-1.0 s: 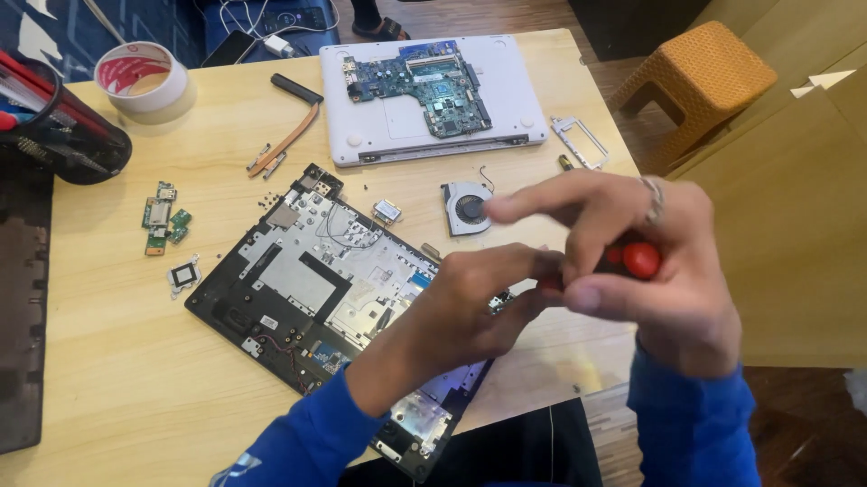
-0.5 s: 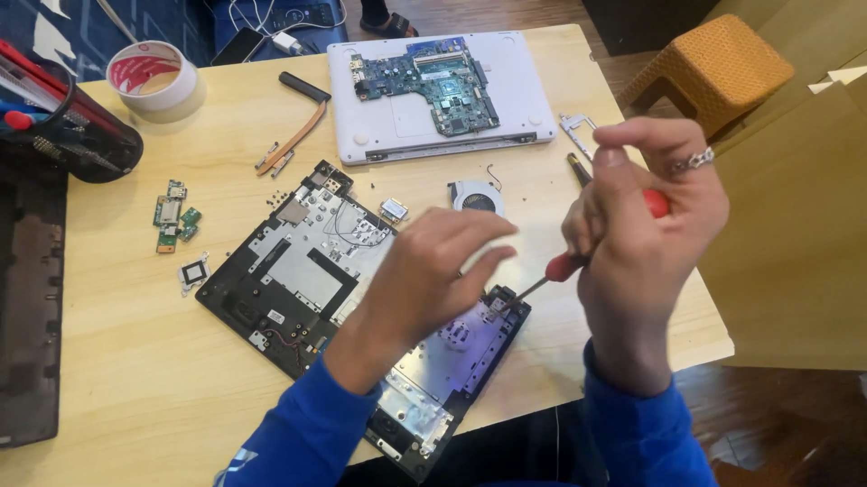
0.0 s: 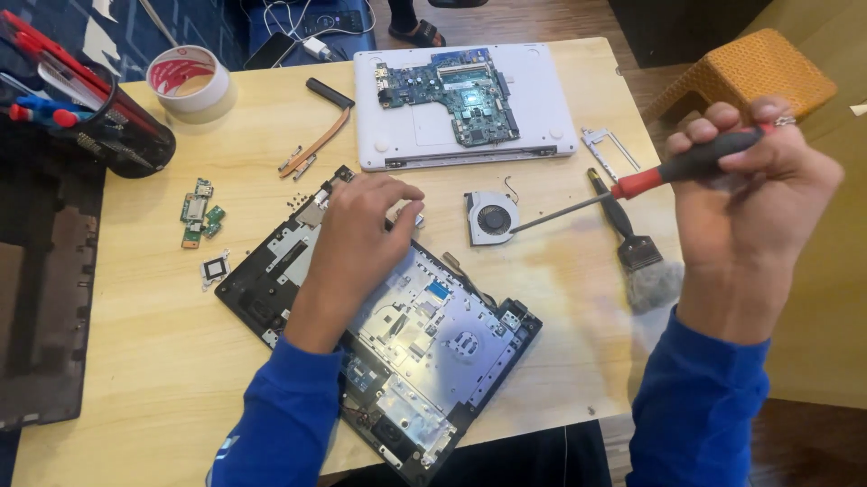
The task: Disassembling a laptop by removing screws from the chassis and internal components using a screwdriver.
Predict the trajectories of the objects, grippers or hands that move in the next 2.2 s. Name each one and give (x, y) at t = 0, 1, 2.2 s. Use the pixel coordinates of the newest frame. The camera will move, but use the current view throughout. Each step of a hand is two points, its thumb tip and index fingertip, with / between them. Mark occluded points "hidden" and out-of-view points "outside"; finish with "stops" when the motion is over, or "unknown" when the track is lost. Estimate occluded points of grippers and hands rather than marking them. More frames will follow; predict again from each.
red and black screwdriver: (642, 181) (633, 161) (634, 161)
black laptop chassis with silver inner plate: (379, 321) (397, 316) (386, 317)
left hand: (418, 204)/(420, 204) (397, 206)/(395, 206) (540, 212)/(540, 213)
right hand: (737, 167)/(766, 133) (715, 108)/(708, 113) (717, 107)/(718, 123)

